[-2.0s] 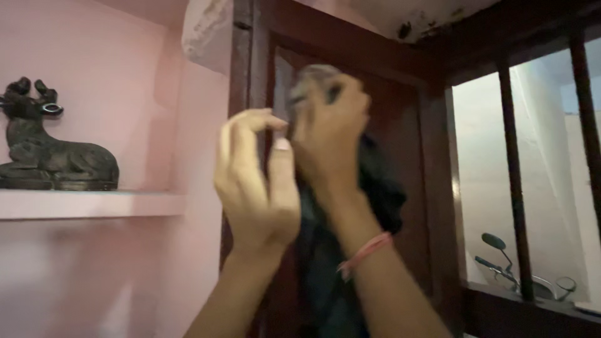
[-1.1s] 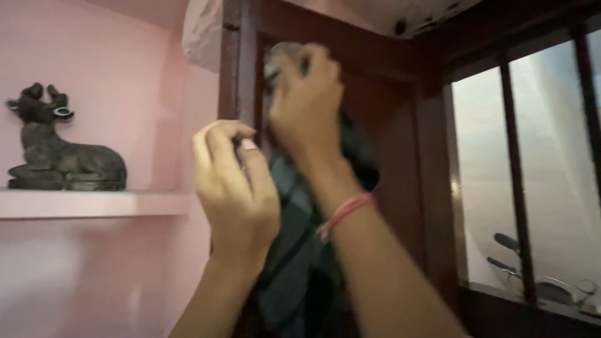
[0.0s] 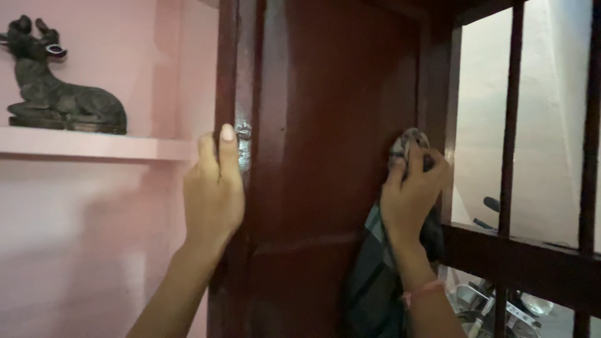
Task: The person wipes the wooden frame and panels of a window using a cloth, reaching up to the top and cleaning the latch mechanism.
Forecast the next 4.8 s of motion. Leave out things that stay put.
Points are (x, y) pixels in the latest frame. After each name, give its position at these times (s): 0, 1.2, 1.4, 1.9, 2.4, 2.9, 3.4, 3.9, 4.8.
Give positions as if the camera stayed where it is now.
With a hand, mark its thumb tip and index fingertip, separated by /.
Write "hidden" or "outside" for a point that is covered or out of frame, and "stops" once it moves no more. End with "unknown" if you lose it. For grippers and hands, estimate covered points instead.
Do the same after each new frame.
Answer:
dark green checked cloth: (377, 244) outside outside outside outside outside outside outside (407, 318)
brown wooden window shutter: (329, 192) (344, 214) (328, 207) (346, 205) (343, 207) (340, 208) (355, 204) (358, 203) (340, 196)
left hand: (227, 134)/(229, 141) (223, 170)/(238, 180) (232, 217)/(232, 218) (264, 237)/(254, 237) (243, 241)/(243, 249) (232, 238)/(230, 248) (248, 238)/(249, 241) (249, 241)/(245, 242) (296, 239)/(237, 199)
right hand: (398, 162)/(410, 140) (268, 264)/(271, 226) (280, 276)/(275, 249) (382, 267)/(370, 245) (394, 263)/(383, 244) (435, 249)/(436, 232) (287, 264)/(294, 245) (300, 275)/(298, 253) (429, 227)/(434, 211)

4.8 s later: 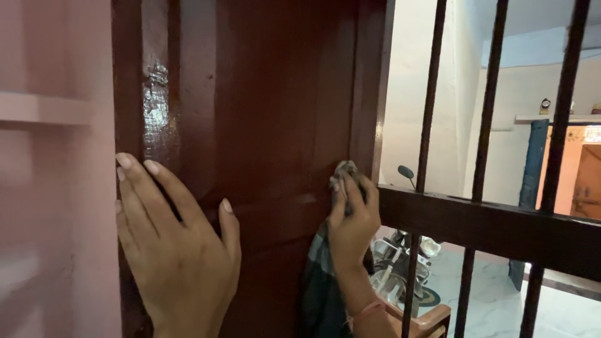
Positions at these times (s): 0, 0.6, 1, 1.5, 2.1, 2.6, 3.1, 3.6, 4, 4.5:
dark green checked cloth: (321, 263) (349, 224) (332, 278) (361, 198) (321, 286) (198, 328) (227, 154) (194, 256) outside outside
brown wooden window shutter: (263, 160) (273, 167) (268, 161) (274, 191) (273, 167) (287, 176) (286, 161) (279, 164) (300, 178) (274, 192)
left hand: (220, 203)/(150, 163) (231, 205)/(172, 164) (226, 203)/(165, 163) (229, 207)/(168, 167) (224, 216)/(166, 175) (147, 288)/(164, 279) (150, 283)/(172, 278) (170, 301)/(189, 287) (165, 316)/(217, 309) outside
right hand: (340, 187)/(345, 173) (363, 136)/(367, 116) (355, 195)/(360, 175) (372, 99)/(373, 76) (344, 202)/(351, 176) (204, 190)/(192, 148) outside (157, 67)/(148, 32) (155, 289)/(153, 245) outside

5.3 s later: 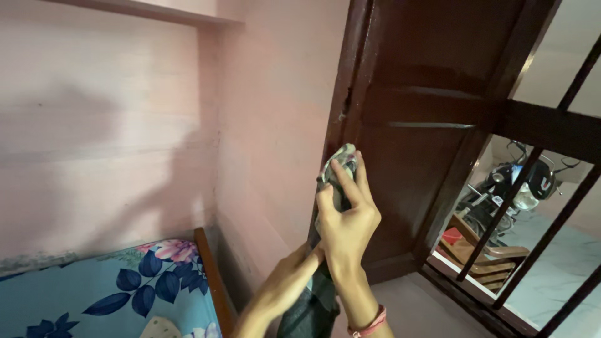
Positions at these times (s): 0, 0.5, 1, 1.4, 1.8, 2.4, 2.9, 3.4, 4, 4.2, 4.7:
dark green checked cloth: (336, 192) (310, 154) (308, 205) (302, 250) (309, 277) (332, 241) (361, 243) (407, 189) (371, 195) (382, 178) (380, 199)
left hand: (317, 244)/(320, 242) (316, 163)/(298, 142) (314, 212)/(306, 197) (303, 260)/(296, 249) (297, 255)/(288, 247) (307, 183)/(311, 177) (338, 183)/(322, 183) (378, 304)/(375, 241) (332, 167)/(330, 163) (362, 165)/(333, 142) (367, 174)/(351, 157)
right hand: (327, 186)/(336, 160) (332, 95)/(341, 68) (327, 165)/(336, 151) (316, 227)/(326, 217) (332, 247)/(336, 246) (367, 223)/(357, 215) (390, 213)/(392, 226) (465, 122)/(440, 119) (446, 170)/(439, 174) (443, 172)/(450, 153) (411, 159)/(423, 162)

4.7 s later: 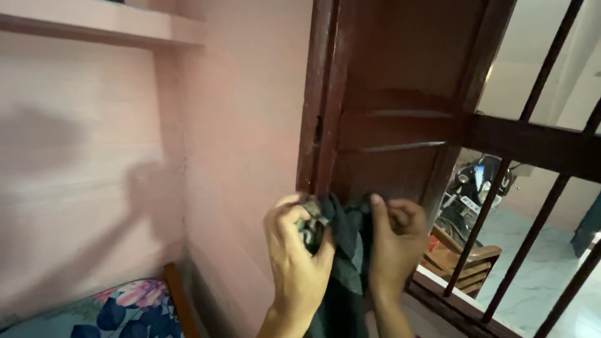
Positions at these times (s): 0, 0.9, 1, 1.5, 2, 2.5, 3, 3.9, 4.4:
dark green checked cloth: (346, 253) (319, 201) (322, 201) (342, 207) (320, 201) (315, 221) (315, 199) (346, 178) (364, 192)
brown wooden window shutter: (394, 89) (382, 92) (381, 93) (381, 94) (380, 94) (377, 94) (373, 91) (386, 93) (383, 92)
left hand: (329, 228)/(307, 214) (304, 195)/(275, 164) (307, 193)/(272, 160) (290, 187)/(272, 159) (280, 194)/(270, 168) (276, 192)/(270, 175) (273, 192)/(269, 178) (322, 179)/(319, 154) (320, 187)/(318, 176)
right hand: (377, 201)/(389, 202) (319, 215)/(323, 180) (324, 216)/(324, 180) (359, 202)/(360, 171) (310, 212)/(331, 174) (312, 238)/(323, 197) (312, 220)/(325, 174) (328, 203)/(338, 175) (369, 202)/(373, 164)

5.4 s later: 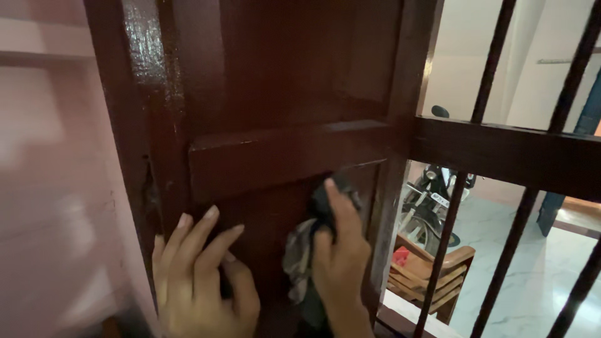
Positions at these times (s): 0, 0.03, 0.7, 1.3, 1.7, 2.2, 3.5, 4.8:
dark green checked cloth: (315, 235) (317, 234) (280, 241) (305, 239) (325, 233) (325, 272) (339, 280) (316, 249)
brown wooden window shutter: (282, 108) (281, 107) (285, 107) (283, 108) (278, 108) (284, 111) (301, 122) (278, 115)
left hand: (224, 254)/(233, 232) (224, 254)/(233, 234) (216, 253)/(219, 241) (222, 257)/(227, 249) (219, 259)/(227, 260) (231, 260)/(238, 254) (250, 251)/(262, 261) (280, 300)/(289, 287)
right hand: (330, 230)/(335, 184) (334, 226)/(338, 182) (272, 258)/(273, 211) (319, 225)/(338, 184) (342, 200)/(384, 166) (340, 252)/(375, 224) (337, 279)/(362, 264) (308, 257)/(326, 214)

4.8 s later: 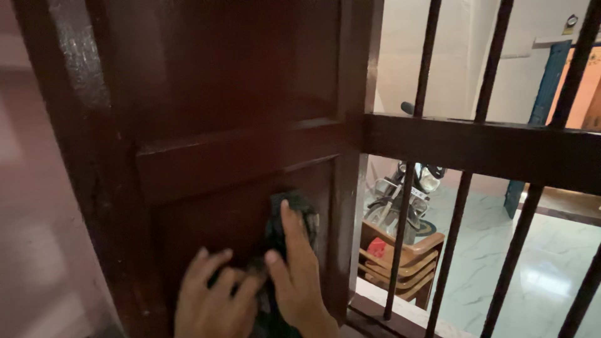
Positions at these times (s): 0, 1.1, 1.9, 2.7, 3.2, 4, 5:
dark green checked cloth: (280, 239) (272, 219) (200, 281) (181, 279) (233, 253) (315, 267) (329, 266)
brown wooden window shutter: (239, 108) (236, 107) (225, 106) (215, 109) (225, 115) (232, 114) (245, 123)
left hand: (250, 294)/(260, 281) (80, 205)/(68, 190) (40, 216)/(69, 182) (76, 232)/(63, 190) (150, 267)/(139, 235) (177, 259)/(168, 240) (220, 280)/(224, 275)
right hand: (271, 248)/(290, 204) (258, 209)/(303, 191) (166, 310)/(175, 279) (145, 316)/(141, 283) (227, 271)/(228, 230) (337, 227)/(348, 214) (360, 226)/(372, 222)

